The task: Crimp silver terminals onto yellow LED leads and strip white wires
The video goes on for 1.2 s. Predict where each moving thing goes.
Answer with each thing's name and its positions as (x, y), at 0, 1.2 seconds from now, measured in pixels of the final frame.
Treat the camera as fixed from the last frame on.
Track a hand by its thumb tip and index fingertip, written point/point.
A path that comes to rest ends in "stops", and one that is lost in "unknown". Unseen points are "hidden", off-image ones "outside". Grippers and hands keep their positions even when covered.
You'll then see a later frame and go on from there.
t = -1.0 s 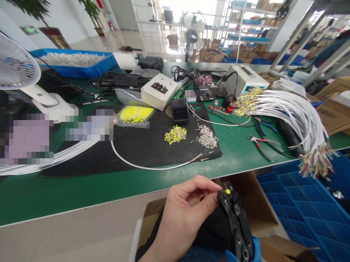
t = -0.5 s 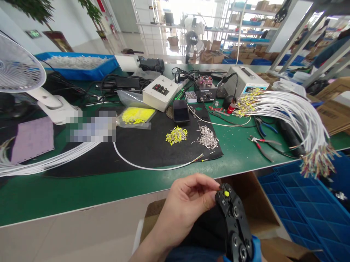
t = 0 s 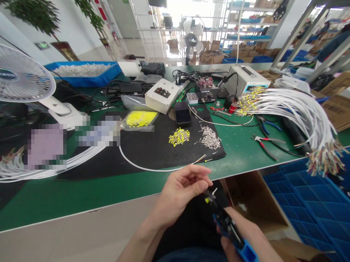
blue-handled crimping tool: (232, 230) (249, 170)
yellow-sleeved terminal: (208, 199) (240, 139)
left hand: (207, 183)/(210, 176) (198, 162)/(198, 161)
right hand: (226, 245)/(217, 221) (237, 175)/(237, 171)

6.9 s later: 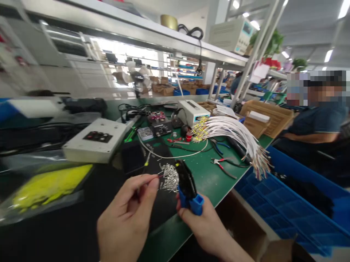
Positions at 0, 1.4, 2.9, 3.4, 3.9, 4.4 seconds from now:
blue-handled crimping tool: (190, 193) (180, 212) (185, 219) (189, 198) (191, 211) (197, 214)
yellow-sleeved terminal: (177, 164) (164, 187) hidden (176, 179) (175, 183) (178, 184)
left hand: (154, 185)/(151, 181) (149, 200)/(152, 196) (159, 208)/(163, 203) (171, 186)/(176, 183) (171, 194)/(175, 190) (174, 192)/(177, 190)
right hand: (180, 210)/(177, 205) (180, 224)/(175, 202) (182, 226)/(177, 209) (178, 204)/(179, 209) (180, 223)/(177, 211) (189, 232)/(183, 214)

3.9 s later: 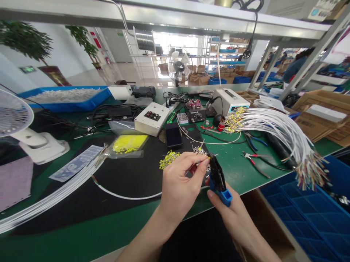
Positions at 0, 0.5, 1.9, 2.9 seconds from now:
blue-handled crimping tool: (219, 183) (224, 187) (256, 217) (239, 228)
white multi-core cable: (149, 197) (154, 200) (149, 213) (149, 213)
left hand: (207, 162)/(211, 161) (210, 162)/(211, 162) (173, 173)/(175, 173) (162, 188)/(164, 187)
right hand: (210, 188)/(207, 181) (218, 195)/(211, 184) (247, 214)/(229, 211) (233, 232)/(218, 228)

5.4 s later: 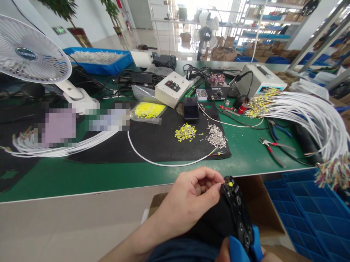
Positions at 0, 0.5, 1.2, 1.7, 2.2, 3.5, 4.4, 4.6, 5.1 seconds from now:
blue-handled crimping tool: hidden hidden (241, 202) (254, 197) (261, 183) (236, 157) (229, 162) (224, 164) (212, 172)
white multi-core cable: (164, 165) (164, 165) (164, 165) (164, 163) (171, 165) (164, 161) (162, 161) (163, 164) (152, 167)
yellow-sleeved terminal: (230, 184) (231, 185) (237, 173) (239, 168) (255, 152) (229, 133) (219, 137) (213, 140) hidden
left hand: (227, 185)/(225, 187) (226, 185)/(225, 187) (203, 169)/(202, 164) (209, 159)/(207, 157) (216, 152)/(216, 152) (218, 137)/(221, 132) (216, 137)/(218, 135) (212, 139)/(215, 138) (201, 149)/(203, 145)

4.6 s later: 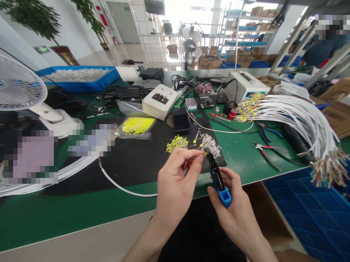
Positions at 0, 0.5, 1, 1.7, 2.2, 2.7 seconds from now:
blue-handled crimping tool: (219, 180) (207, 190) (211, 191) (216, 172) (225, 185) (255, 203)
white multi-core cable: (149, 195) (138, 200) (137, 199) (136, 203) (133, 214) (141, 198)
yellow-sleeved terminal: (205, 154) hidden hidden (207, 152) (212, 157) (218, 170)
left hand: (202, 158)/(204, 156) (190, 171)/(192, 166) (193, 173)/(196, 168) (205, 156)/(209, 153) (209, 162)/(213, 159) (213, 170)/(216, 169)
right hand: (212, 189)/(218, 171) (212, 202)/(207, 175) (209, 197)/(206, 180) (207, 175)/(208, 179) (214, 193)/(211, 183) (249, 205)/(235, 196)

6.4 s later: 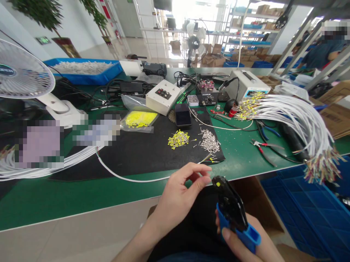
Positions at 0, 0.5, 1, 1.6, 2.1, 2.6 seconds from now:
blue-handled crimping tool: (236, 216) (236, 202) (255, 186) (247, 162) (243, 159) (223, 161)
white multi-core cable: (148, 181) (148, 181) (150, 181) (160, 187) (160, 185) (143, 175)
yellow-sleeved terminal: (218, 184) (232, 170) (245, 156) (244, 129) (240, 126) (216, 137)
left hand: (209, 178)/(210, 173) (199, 166)/(199, 161) (204, 164)/(207, 163) (212, 169)/(214, 170) (211, 166)/(215, 164) (202, 144)/(205, 140)
right hand: (226, 236)/(219, 222) (242, 207)/(240, 186) (243, 189)/(240, 189) (222, 177)/(225, 175) (220, 168)/(221, 168) (210, 168)/(211, 166)

